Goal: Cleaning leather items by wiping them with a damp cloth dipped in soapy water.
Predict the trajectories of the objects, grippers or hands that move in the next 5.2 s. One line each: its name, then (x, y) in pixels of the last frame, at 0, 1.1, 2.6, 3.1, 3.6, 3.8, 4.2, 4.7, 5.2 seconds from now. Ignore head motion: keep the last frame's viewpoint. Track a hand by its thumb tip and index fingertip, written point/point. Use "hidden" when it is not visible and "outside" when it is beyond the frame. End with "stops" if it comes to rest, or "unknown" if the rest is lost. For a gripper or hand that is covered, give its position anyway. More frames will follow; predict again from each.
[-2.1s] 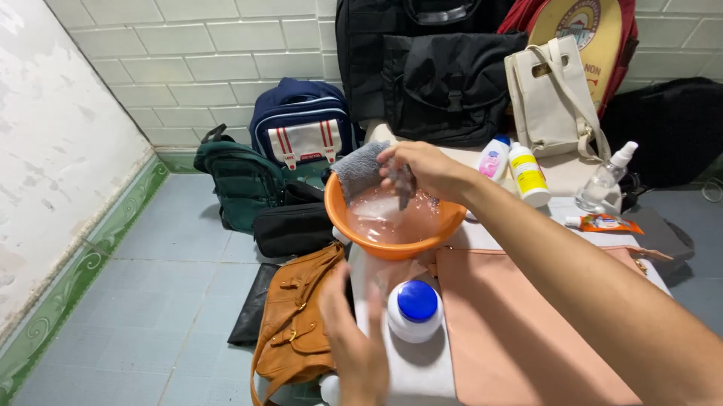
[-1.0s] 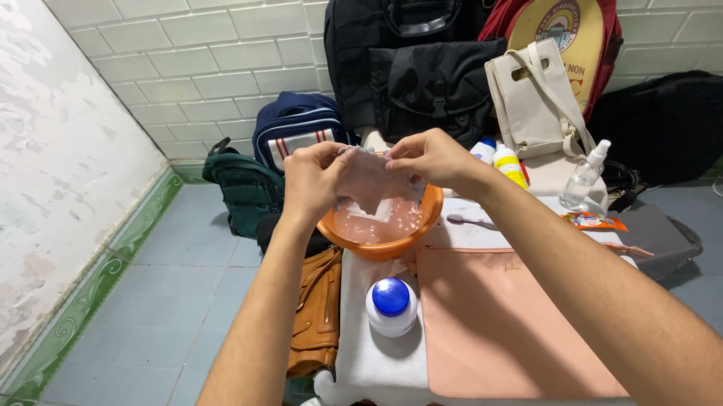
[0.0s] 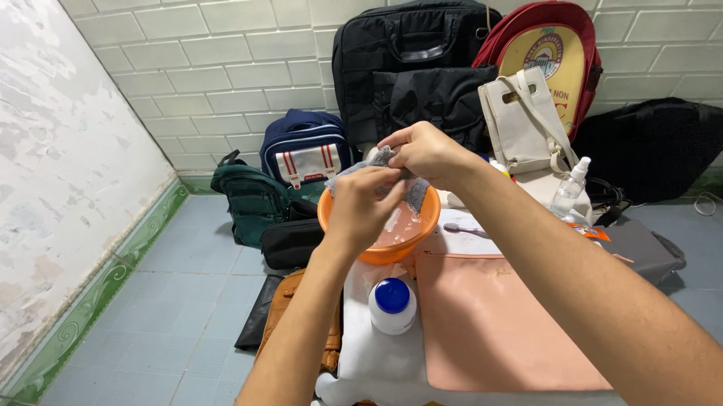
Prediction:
small grey cleaning cloth: (386, 164) (381, 171) (360, 169) (370, 171) (376, 189) (375, 185) (363, 159) (363, 164) (368, 166)
left hand: (408, 184)/(406, 177) (372, 175)/(363, 175) (365, 180)/(364, 192) (356, 197)/(355, 194) (358, 186)/(365, 179) (358, 182)/(363, 174) (365, 165)/(372, 172) (372, 181)/(360, 186) (356, 182)/(356, 179)
right hand: (391, 163)/(378, 145) (391, 174)/(389, 187) (375, 171)/(372, 150) (368, 188)/(398, 185) (382, 209)/(389, 208) (381, 204)/(390, 200) (379, 166)/(378, 159) (377, 157)/(366, 134) (391, 173)/(389, 170)

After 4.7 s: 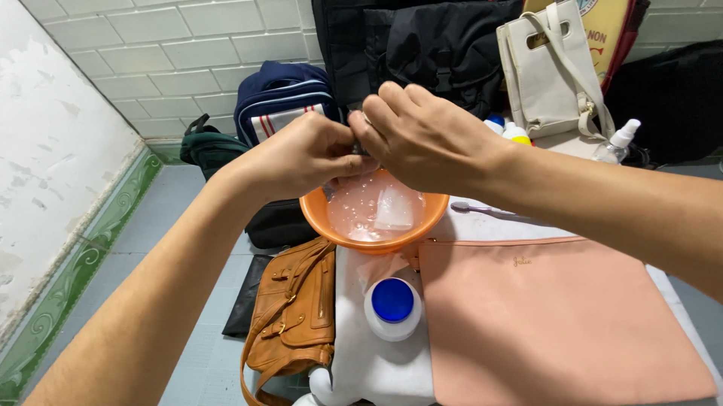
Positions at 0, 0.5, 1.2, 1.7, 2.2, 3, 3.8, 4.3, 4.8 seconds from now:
small grey cleaning cloth: (356, 147) (362, 144) (373, 167) (355, 139) (460, 154) (610, 268) (649, 299) (639, 292) (585, 319)
left hand: (368, 169)/(353, 175) (347, 164)/(347, 161) (354, 160)/(351, 160) (332, 156)/(317, 150) (445, 186)/(440, 145) (552, 218)/(553, 222) (582, 238)/(583, 245) (567, 243)/(559, 235) (519, 333)/(522, 333)
right hand: (375, 137)/(360, 105) (390, 152)/(388, 149) (379, 195)/(376, 196) (358, 134)/(390, 156) (467, 168)/(452, 164) (648, 275)/(624, 249) (682, 279)/(653, 269) (684, 256)/(678, 243) (640, 359)/(626, 339)

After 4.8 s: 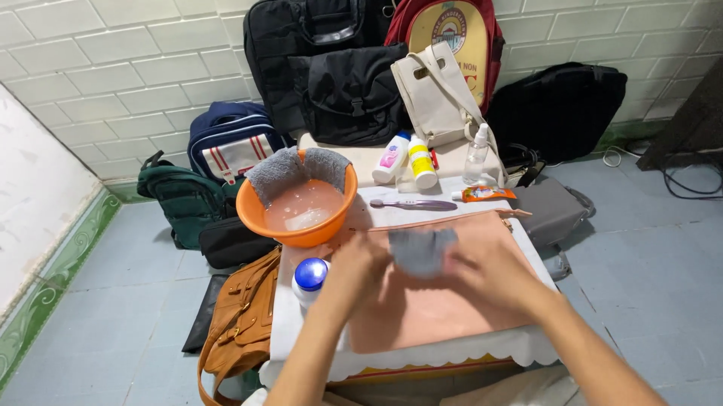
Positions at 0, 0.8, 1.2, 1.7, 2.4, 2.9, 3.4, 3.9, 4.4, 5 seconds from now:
small grey cleaning cloth: (421, 249) (409, 258) (388, 260) (372, 244) (378, 266) (423, 253) (439, 238) (443, 281) (414, 322) (395, 322)
left hand: (385, 268)/(385, 267) (412, 349)/(363, 300) (412, 349)/(364, 303) (403, 361)/(371, 312) (397, 366)/(368, 313) (398, 364)/(367, 306) (399, 368)/(369, 306) (399, 342)/(364, 304) (369, 336)/(364, 306) (354, 332)/(345, 309)
right hand: (448, 266)/(447, 258) (389, 292)/(391, 261) (360, 291)/(364, 261) (338, 272)/(346, 244) (360, 299)/(352, 274) (391, 277)/(398, 243) (409, 259)/(419, 232) (423, 316)/(419, 275) (407, 347)/(389, 320) (384, 352)/(365, 325)

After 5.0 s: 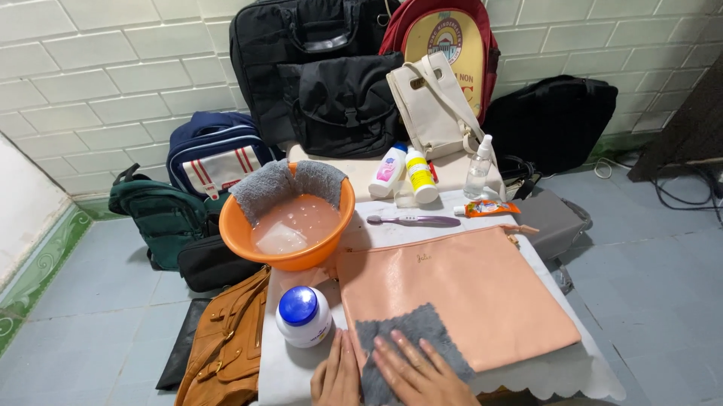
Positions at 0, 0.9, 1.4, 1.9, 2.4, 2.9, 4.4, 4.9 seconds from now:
small grey cleaning cloth: (409, 353) (400, 354) (406, 336) (403, 325) (404, 324) (389, 260) (406, 360) (420, 353)
thin translucent white wipe: (305, 279) (305, 279) (305, 279) (287, 273) (288, 223) stops
left hand: (362, 365)/(352, 340) (366, 402)/(348, 353) (272, 373)/(274, 367) (267, 282)/(264, 276) (270, 200)/(258, 199) (381, 380)/(359, 358) (353, 387)/(355, 357) (378, 387)/(356, 349)
right hand: (397, 388)/(375, 358) outside/(361, 363) (382, 364)/(373, 334) (373, 365)/(369, 328) (372, 364)/(371, 327) (362, 287)/(364, 276) (397, 402)/(382, 363) outside/(392, 352)

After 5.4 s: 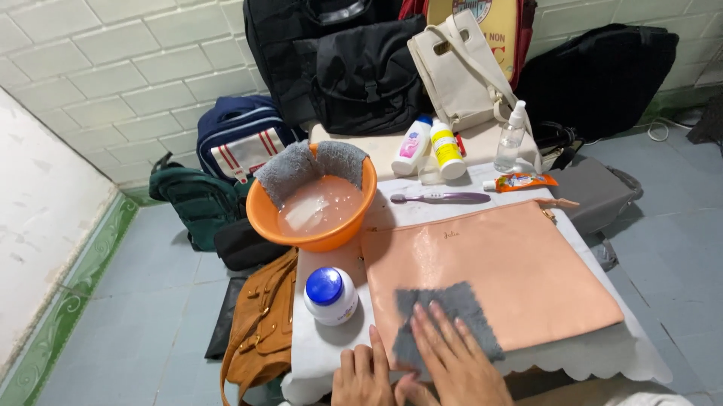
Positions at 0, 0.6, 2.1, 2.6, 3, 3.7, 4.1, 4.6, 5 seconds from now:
small grey cleaning cloth: (444, 328) (444, 255) (507, 217) (534, 255) (483, 294) (489, 332) (510, 326) (514, 314) (551, 260)
left hand: (413, 366)/(372, 332) (418, 372)/(385, 333) (414, 360)/(381, 332) (419, 363)/(384, 335) (380, 350)/(385, 337) (410, 365)/(384, 334) (411, 367)/(386, 331) (413, 362)/(385, 331) (422, 364)/(388, 332)
right hand: (400, 383)/(413, 322) (425, 306)/(419, 254) (472, 234)/(490, 204) (501, 296)/(495, 271) (455, 341)/(452, 306) (487, 359)/(469, 329) (460, 361)/(488, 326) (466, 340)/(488, 304) (522, 296)/(539, 252)

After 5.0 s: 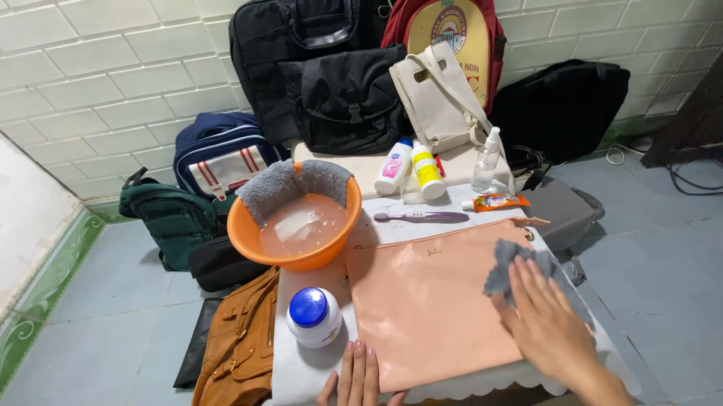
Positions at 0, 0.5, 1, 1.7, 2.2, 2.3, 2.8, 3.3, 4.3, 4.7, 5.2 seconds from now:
small grey cleaning cloth: (528, 277) (444, 317) (396, 297) (422, 335) (461, 278) (461, 275) (401, 312) (391, 297) (412, 342) (431, 246) (424, 309)
left hand: (406, 384)/(371, 351) (404, 387)/(365, 354) (371, 361)/(370, 357) (367, 321)/(364, 324) (369, 342)/(367, 343) (375, 340)/(362, 340) (392, 356)/(362, 338) (359, 339)/(357, 335) (367, 323)/(365, 322) (362, 332)/(359, 331) (360, 334)/(358, 335)
right hand: (501, 313)/(516, 270) (414, 362)/(416, 316) (363, 339)/(370, 298) (400, 363)/(411, 327) (416, 312)/(445, 269) (415, 307)/(446, 266) (385, 342)/(381, 284) (368, 341)/(379, 295) (391, 363)/(398, 327) (393, 282)/(401, 247) (411, 322)/(417, 287)

